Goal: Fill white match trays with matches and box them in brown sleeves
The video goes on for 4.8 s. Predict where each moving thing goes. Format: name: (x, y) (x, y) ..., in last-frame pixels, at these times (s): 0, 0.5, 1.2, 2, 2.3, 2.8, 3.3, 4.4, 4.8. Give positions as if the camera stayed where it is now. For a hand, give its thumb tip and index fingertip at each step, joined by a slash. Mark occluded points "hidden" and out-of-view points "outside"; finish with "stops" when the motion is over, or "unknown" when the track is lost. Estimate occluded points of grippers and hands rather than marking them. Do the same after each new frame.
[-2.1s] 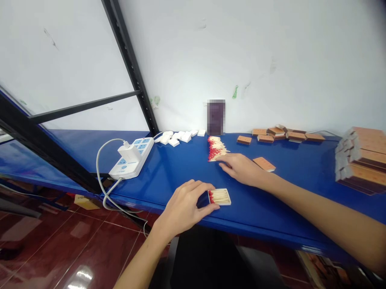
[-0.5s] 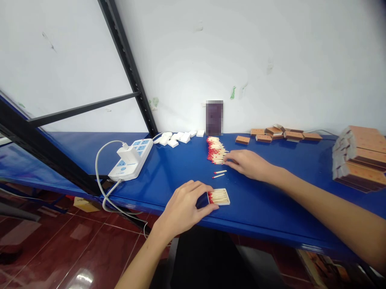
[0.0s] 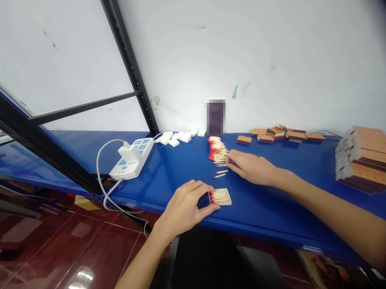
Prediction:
small bunch of red-tipped matches: (221, 173) (221, 173) (221, 173) (221, 173) (221, 171) (221, 172) (221, 176) (216, 187) (215, 191)
left hand: (219, 206)/(216, 195) (220, 206)/(217, 195) (220, 207)/(216, 196) (219, 207)/(216, 196) (219, 207)/(216, 196) (219, 206)/(216, 196) (219, 206)/(216, 195) (214, 201)/(211, 183) (216, 201)/(213, 190)
right hand: (228, 164)/(231, 168) (230, 164)/(230, 165) (228, 165)/(229, 167) (225, 164)/(225, 166) (224, 165)/(222, 169) (222, 173)/(217, 169) (223, 175)/(223, 178) (219, 185)/(221, 190) (217, 195)/(217, 197)

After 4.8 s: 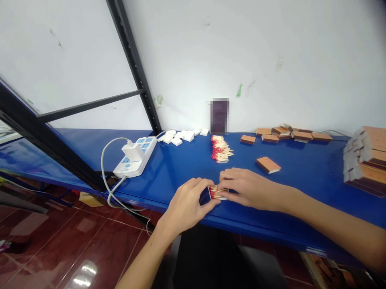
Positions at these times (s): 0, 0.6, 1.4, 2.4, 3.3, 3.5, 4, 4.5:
brown matchbox sleeve: (268, 165) (268, 165) (268, 165) (268, 165) (260, 164) (247, 190) (237, 189) (236, 186)
right hand: (221, 194)/(220, 196) (219, 183)/(221, 187) (219, 192)/(222, 195) (220, 195)/(230, 192) (257, 168)/(257, 165) (251, 196)/(243, 186) (235, 198)/(231, 186) (234, 195)/(230, 185)

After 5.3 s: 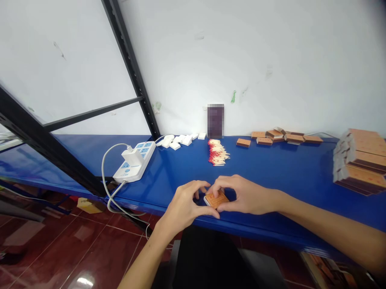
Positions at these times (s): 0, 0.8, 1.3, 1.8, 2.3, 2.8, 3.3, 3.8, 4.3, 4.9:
white match tray with matches: (212, 199) (292, 175) hidden hidden hidden hidden hidden hidden hidden hidden
brown matchbox sleeve: (217, 198) (307, 177) (377, 168) stops
brown matchbox sleeve: (243, 143) (243, 143) (243, 143) (243, 143) (241, 139) (249, 149) (259, 160) stops
empty white match tray: hidden hidden hidden hidden hidden (186, 132) (225, 184) (226, 189) stops
left hand: (222, 215)/(213, 189) outside/(213, 260) unknown
right hand: (217, 211)/(213, 199) (307, 188)/(296, 173) (371, 178)/(358, 170) (340, 177)/(325, 172) (240, 145)/(235, 138) (238, 156)/(231, 152) (231, 157)/(227, 152) (229, 155)/(227, 154) (228, 155)/(228, 158) (228, 164)/(227, 165)

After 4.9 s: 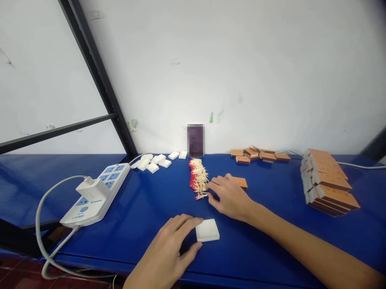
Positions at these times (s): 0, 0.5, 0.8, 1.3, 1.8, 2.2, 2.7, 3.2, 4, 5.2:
left hand: (196, 242)/(207, 219) (197, 242)/(207, 221) (193, 227)/(200, 210) (189, 183)/(193, 183) (192, 190)/(192, 191) (192, 184)/(184, 190) (185, 183)/(174, 188) (185, 186)/(173, 190) (188, 194)/(188, 195) (192, 194)/(192, 197)
right hand: (209, 191)/(209, 193) (211, 198)/(198, 194) (211, 198)/(203, 197) (206, 200)/(207, 203) (201, 191)/(207, 199) (202, 194)/(203, 200) (206, 197)/(208, 200) (202, 197)/(203, 201) (202, 201)/(202, 205) (206, 198)/(206, 200)

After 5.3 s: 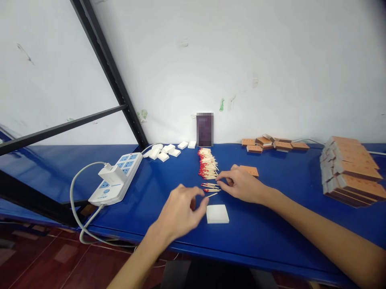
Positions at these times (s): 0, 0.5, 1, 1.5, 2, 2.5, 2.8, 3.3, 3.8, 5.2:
empty white match tray: (217, 214) (210, 216) (207, 216) stops
left hand: (206, 197)/(204, 198) (203, 226)/(207, 212) (200, 228)/(203, 209) (200, 226)/(201, 213) stops
right hand: (219, 182)/(217, 185) (214, 193)/(212, 195) (213, 194)/(210, 197) (221, 176)/(219, 176) (219, 177)/(222, 178) (223, 174)/(225, 177) (226, 178)/(229, 183) (219, 178)/(221, 182) (218, 168)/(220, 170) (214, 194)/(213, 196)

